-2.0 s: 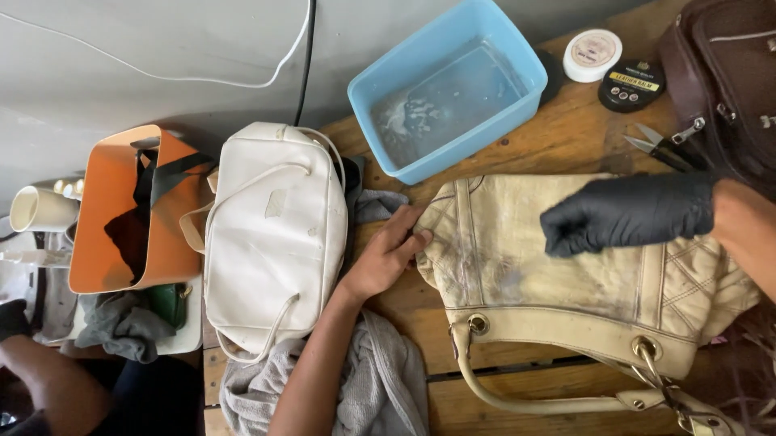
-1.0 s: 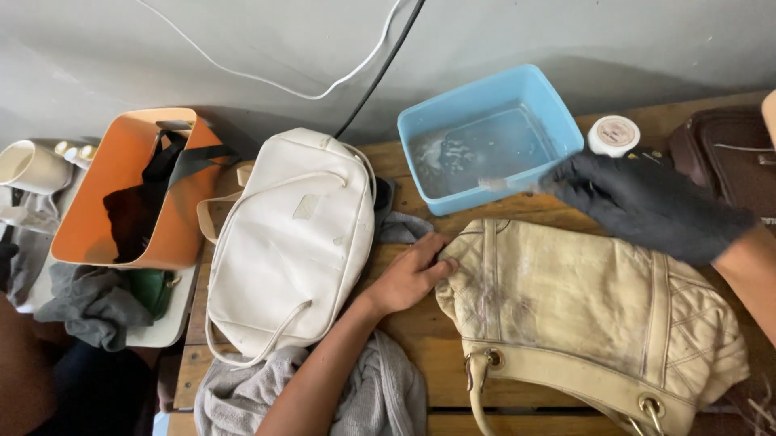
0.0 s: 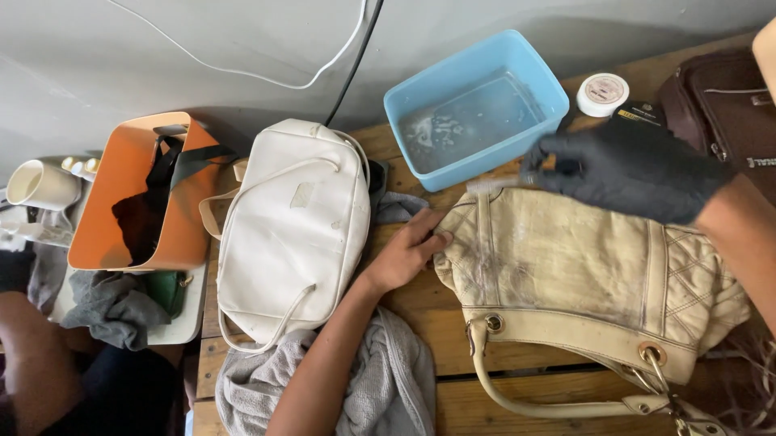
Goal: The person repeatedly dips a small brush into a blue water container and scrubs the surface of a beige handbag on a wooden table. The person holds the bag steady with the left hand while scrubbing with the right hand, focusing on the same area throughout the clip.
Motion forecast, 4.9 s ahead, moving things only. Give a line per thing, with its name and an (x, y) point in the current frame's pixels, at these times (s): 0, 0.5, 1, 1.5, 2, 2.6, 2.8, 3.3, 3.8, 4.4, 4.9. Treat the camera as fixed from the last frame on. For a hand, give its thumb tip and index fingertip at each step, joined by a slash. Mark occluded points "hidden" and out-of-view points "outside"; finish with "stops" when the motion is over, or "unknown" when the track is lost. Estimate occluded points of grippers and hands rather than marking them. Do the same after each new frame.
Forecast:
small clear toothbrush: (512, 182) (500, 229) (496, 231) (490, 223) (507, 213) (506, 234) (508, 208) (499, 210) (493, 221) (496, 243) (516, 253)
left hand: (450, 235)/(453, 236) (445, 240)/(450, 234) (453, 241)/(449, 231) (454, 250)/(448, 233) (454, 250)/(446, 234) (455, 253)/(454, 232) (456, 253)/(453, 237) (450, 252)/(445, 231) (447, 254)/(443, 233) (448, 252)/(445, 229) (454, 250)/(446, 234)
right hand: (529, 186)/(531, 178) (520, 232)/(510, 232) (519, 238)/(506, 230) (514, 236)/(495, 219) (527, 221)/(525, 221) (529, 236)/(525, 238) (525, 214)/(535, 222) (512, 219)/(495, 202) (509, 229)/(491, 210) (515, 250)/(496, 236) (528, 253)/(542, 256)

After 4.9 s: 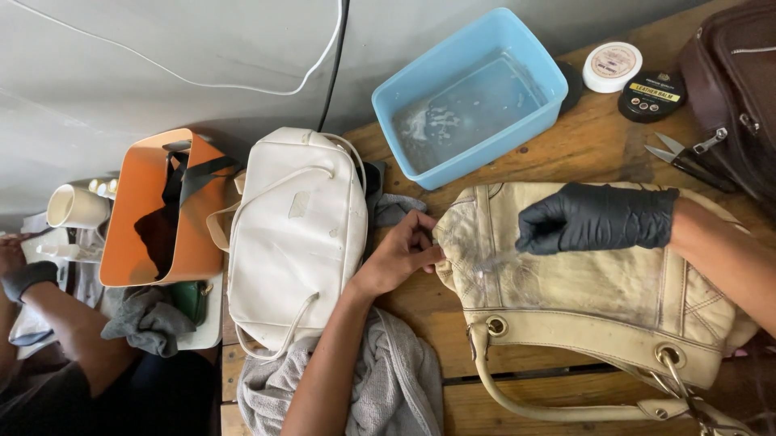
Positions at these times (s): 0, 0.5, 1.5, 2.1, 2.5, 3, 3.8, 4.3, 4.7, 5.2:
small clear toothbrush: (512, 253) (490, 259) (511, 234) (510, 248) (514, 218) (508, 234) (515, 253) (517, 198) (451, 118) (475, 105)
right hand: (524, 252)/(539, 254) (505, 262)/(495, 261) (526, 230)/(544, 234) (524, 247)/(550, 245) (527, 216)/(544, 221) (528, 235)/(538, 238) (529, 251)/(549, 251) (545, 201)/(544, 197) (454, 116)/(461, 113) (492, 113)/(490, 102)

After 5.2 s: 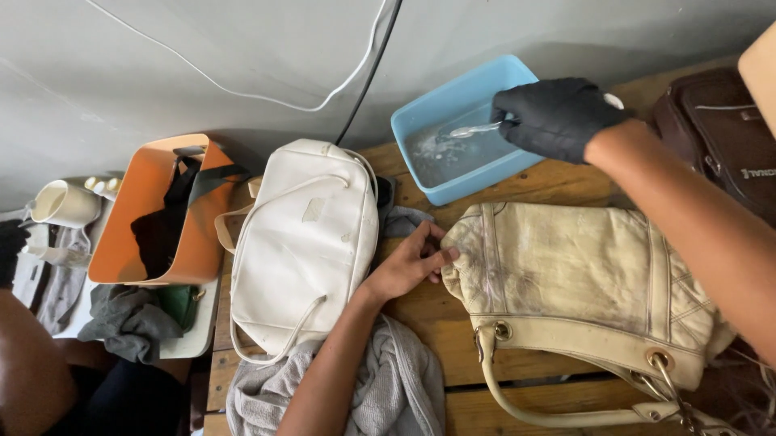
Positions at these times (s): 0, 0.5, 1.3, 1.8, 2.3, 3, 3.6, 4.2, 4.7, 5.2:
small clear toothbrush: (490, 127) (525, 214) (519, 214) (507, 225) (510, 227) (512, 284) (503, 270) (506, 240) (512, 211) (529, 248)
right hand: (505, 134)/(502, 126) (539, 209)/(534, 206) (533, 221)/(533, 211) (524, 226)/(529, 225) (528, 230)/(541, 235) (525, 281)/(563, 269) (522, 273)/(532, 276) (524, 245)/(543, 247) (528, 217)/(540, 221) (552, 237)/(556, 262)

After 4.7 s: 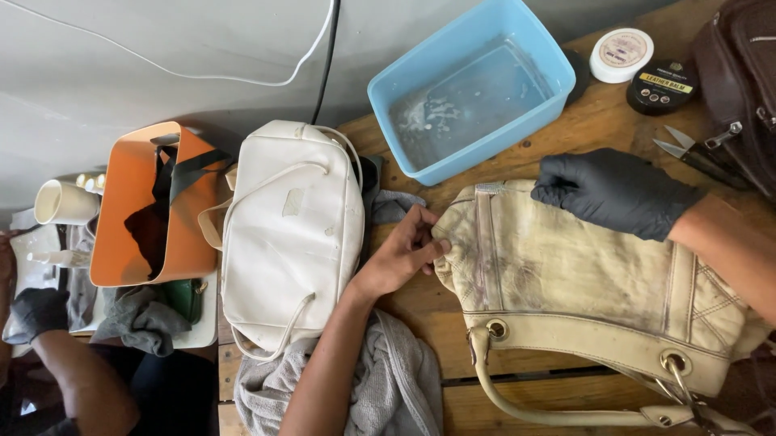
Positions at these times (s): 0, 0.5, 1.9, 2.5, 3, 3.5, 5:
small clear toothbrush: (519, 188) (538, 234) (433, 107) (456, 100) (522, 218) (492, 213) (499, 201)
right hand: (537, 196)/(553, 198) (565, 222)/(570, 249) (437, 107)/(437, 106) (469, 101)/(472, 95) (542, 219)/(535, 219) (508, 230)/(496, 218) (505, 214)/(521, 200)

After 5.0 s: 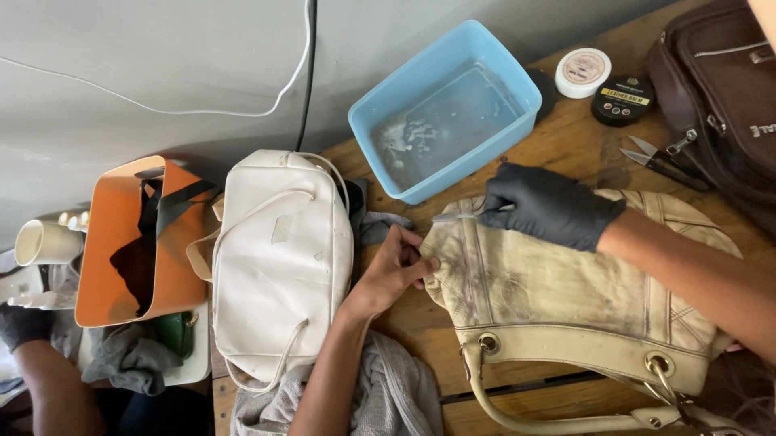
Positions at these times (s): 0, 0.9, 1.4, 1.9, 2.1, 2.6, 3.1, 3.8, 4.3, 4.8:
small clear toothbrush: (475, 216) (516, 205) (501, 198) (508, 206) (495, 250) (499, 273) (486, 271) (467, 246) (464, 255) (478, 266)
left hand: (435, 266)/(422, 248) (427, 263)/(411, 253) (424, 270)/(420, 230) (424, 267)/(424, 236) (422, 265)/(423, 234) (420, 266)/(422, 234) (419, 264)/(422, 233) (416, 267)/(419, 234) (414, 266)/(417, 232) (418, 257)/(422, 226)
right hand: (481, 228)/(496, 214) (539, 213)/(554, 216) (511, 193)/(508, 191) (518, 204)/(513, 199) (512, 240)/(501, 238) (507, 268)/(508, 262) (505, 266)/(499, 264) (482, 249)/(476, 233) (479, 256)/(476, 242) (495, 257)/(497, 255)

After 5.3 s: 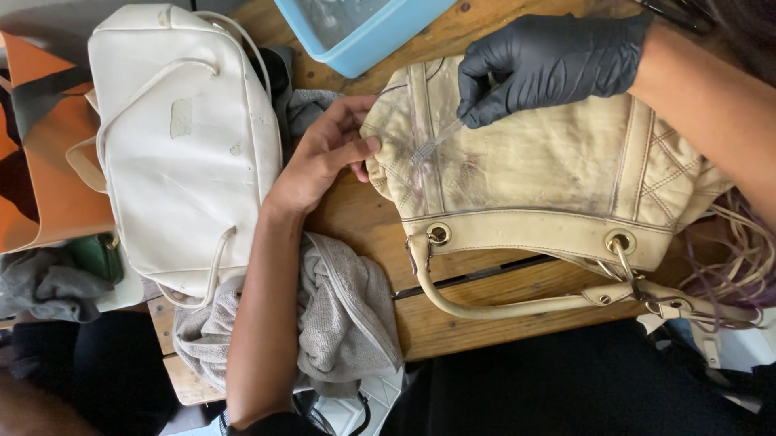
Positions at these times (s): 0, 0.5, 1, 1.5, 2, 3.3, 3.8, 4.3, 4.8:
small clear toothbrush: (450, 131) (445, 131) (445, 122) (444, 124) (444, 144) (440, 140) (440, 143) stops
left hand: (377, 144)/(383, 108) (380, 146)/(385, 110) (376, 147)/(383, 111) (374, 149)/(378, 111) (374, 160)/(381, 123) (375, 165)/(380, 125) stops
right hand: (473, 124)/(469, 115) (472, 121)/(470, 117) (468, 116)/(467, 111) (465, 120)/(467, 114) (464, 138)/(469, 135) stops

